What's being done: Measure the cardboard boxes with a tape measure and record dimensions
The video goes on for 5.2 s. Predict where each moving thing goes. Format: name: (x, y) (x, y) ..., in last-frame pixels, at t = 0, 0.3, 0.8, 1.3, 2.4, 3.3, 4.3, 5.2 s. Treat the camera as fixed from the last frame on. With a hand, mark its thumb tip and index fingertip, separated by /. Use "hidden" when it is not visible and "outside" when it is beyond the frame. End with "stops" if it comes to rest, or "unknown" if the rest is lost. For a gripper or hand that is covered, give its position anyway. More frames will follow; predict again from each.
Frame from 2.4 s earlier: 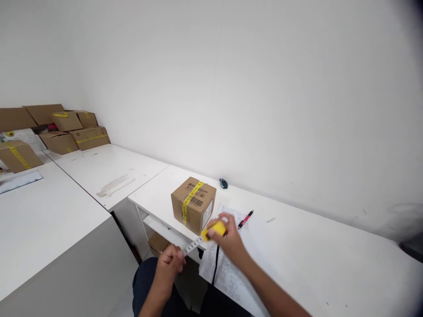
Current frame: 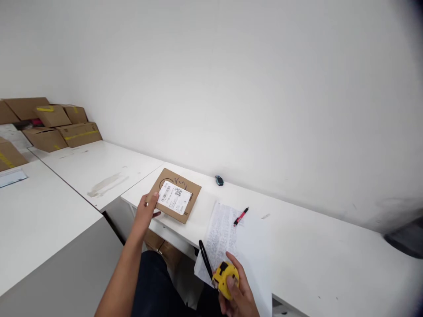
small cardboard box with white label and yellow tape: (176, 195) (191, 221) (189, 220) (189, 220) (189, 220) (191, 217) (196, 202) (179, 185)
yellow tape measure: (225, 278) (204, 272) (198, 271) (297, 272) (238, 215) (210, 188) (269, 234) (206, 226)
left hand: (160, 195)/(158, 196) (167, 211)/(164, 217) (180, 257)/(176, 271) (168, 198)/(163, 203) (160, 236)/(153, 247) (177, 215)/(169, 230) (200, 217)/(195, 200) (213, 224)/(206, 219)
right hand: (228, 270)/(226, 255) (207, 278)/(210, 256) (199, 286)/(202, 257) (294, 278)/(304, 261) (240, 217)/(238, 201) (216, 189)/(215, 179) (277, 242)/(273, 226) (248, 212)/(241, 203)

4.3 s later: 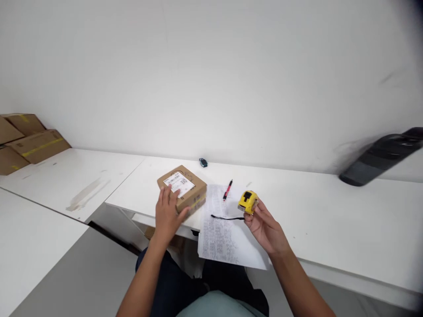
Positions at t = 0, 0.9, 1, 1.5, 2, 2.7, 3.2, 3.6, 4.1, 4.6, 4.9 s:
small cardboard box with white label and yellow tape: (182, 190) (164, 179) stops
yellow tape measure: (248, 202) (192, 210) (192, 208) (199, 198) (199, 193) (200, 195) (200, 194) (200, 194) (197, 197) stops
red and black pen: (227, 189) (227, 189) (227, 189) (243, 190) stops
left hand: (186, 204)/(178, 189) (198, 206)/(193, 203) (200, 205)/(192, 201) (207, 202)/(198, 193) (203, 198)/(206, 193) (209, 202)/(206, 196) (207, 200)/(206, 193) (206, 199)/(205, 193) (206, 198)/(201, 196) (202, 197)/(200, 196) (201, 196)/(200, 195)
right hand: (255, 207)/(250, 193) (231, 187)/(223, 180) (233, 186)/(225, 180) (235, 187)/(232, 187) unknown

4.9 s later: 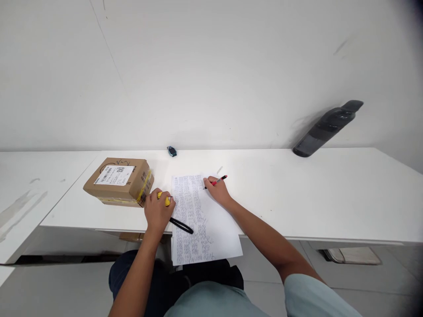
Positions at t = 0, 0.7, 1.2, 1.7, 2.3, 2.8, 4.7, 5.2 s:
yellow tape measure: (164, 198) (165, 195) (164, 197) (154, 208) (122, 304) (179, 251) hidden (171, 171)
left hand: (169, 198)/(169, 196) (170, 198)/(169, 192) (171, 202)/(170, 195) (162, 207)/(162, 202) outside/(131, 306) (139, 305)/(152, 280) (104, 175)/(101, 181) (112, 173)/(115, 179)
right hand: (205, 180)/(214, 187) (207, 179)/(215, 187) (209, 178)/(210, 185) (205, 187)/(214, 168) (126, 294)/(112, 282) (167, 269)/(180, 232) unknown

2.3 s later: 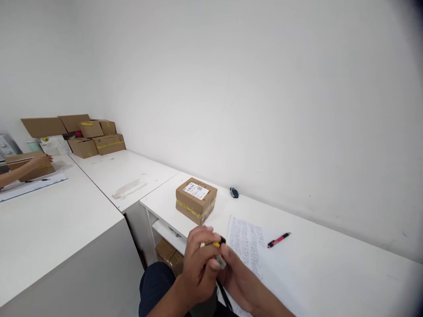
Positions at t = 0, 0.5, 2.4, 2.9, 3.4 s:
yellow tape measure: (217, 250) (244, 261) hidden (242, 201) (233, 197)
left hand: (214, 263)/(224, 254) (219, 265)/(223, 263) (192, 181)/(187, 184) (197, 182)/(195, 188) (194, 183)/(193, 189)
right hand: (223, 245)/(205, 240) (235, 264)/(244, 250) unknown

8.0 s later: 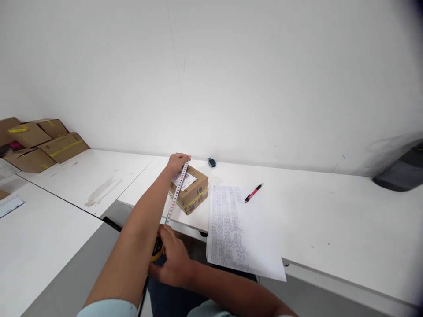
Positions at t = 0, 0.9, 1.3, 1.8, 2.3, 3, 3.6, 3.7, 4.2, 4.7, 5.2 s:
yellow tape measure: (157, 248) (196, 245) (227, 220) (221, 210) (221, 210) (219, 208) (219, 208) (219, 208) (218, 208) (214, 211) (200, 218)
red and black pen: (253, 193) (253, 193) (253, 193) (257, 200) (256, 197) (257, 195) (258, 195) (258, 194) (258, 193) (239, 208) (190, 227)
left hand: (193, 156)/(190, 160) (190, 243)/(208, 237) (236, 233)/(228, 210) (231, 220)/(222, 199) (231, 219)/(220, 198) (229, 217)/(219, 199) (229, 216)/(219, 199) (229, 216)/(219, 200) (229, 217)/(218, 200) (229, 224)/(216, 204) (182, 215)/(200, 205)
right hand: (144, 269)/(149, 230) (201, 267)/(193, 237) (266, 188)/(254, 180) (245, 190)/(240, 196) (241, 192)/(243, 202) (242, 191)/(245, 201) (244, 192)/(248, 201) (244, 191)/(248, 201) (246, 191)/(250, 201) (242, 198)/(238, 194) (195, 229)/(195, 208)

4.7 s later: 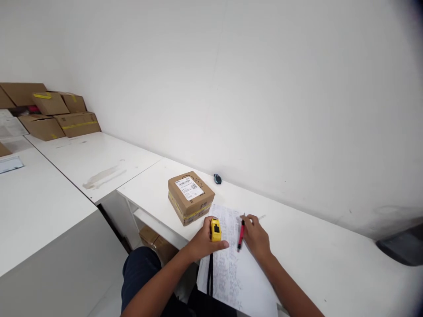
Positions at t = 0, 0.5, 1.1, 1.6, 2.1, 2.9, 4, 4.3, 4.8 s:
small cardboard box with white label and yellow tape: (191, 197) (191, 197) (191, 197) (191, 197) (191, 197) (191, 201) (181, 203) stops
yellow tape measure: (215, 230) (205, 234) (230, 183) (217, 187) (222, 229) (211, 214) (205, 216) (199, 221) (213, 170)
red and black pen: (241, 234) (210, 244) stops
left hand: (229, 248)/(218, 223) (190, 226)/(207, 220) (155, 212)/(154, 221) (184, 201)/(179, 212) (179, 166)/(177, 175) (186, 175)/(187, 178) (163, 220)/(169, 218) (186, 224)/(185, 241) (152, 209)/(147, 227)
right hand: (244, 223)/(240, 218) (196, 244)/(202, 222) (230, 183)/(229, 176) (216, 190)/(217, 179) (213, 228)/(226, 214) (205, 215)/(216, 201) (201, 226)/(205, 209) (198, 232)/(195, 212) (215, 175)/(213, 163)

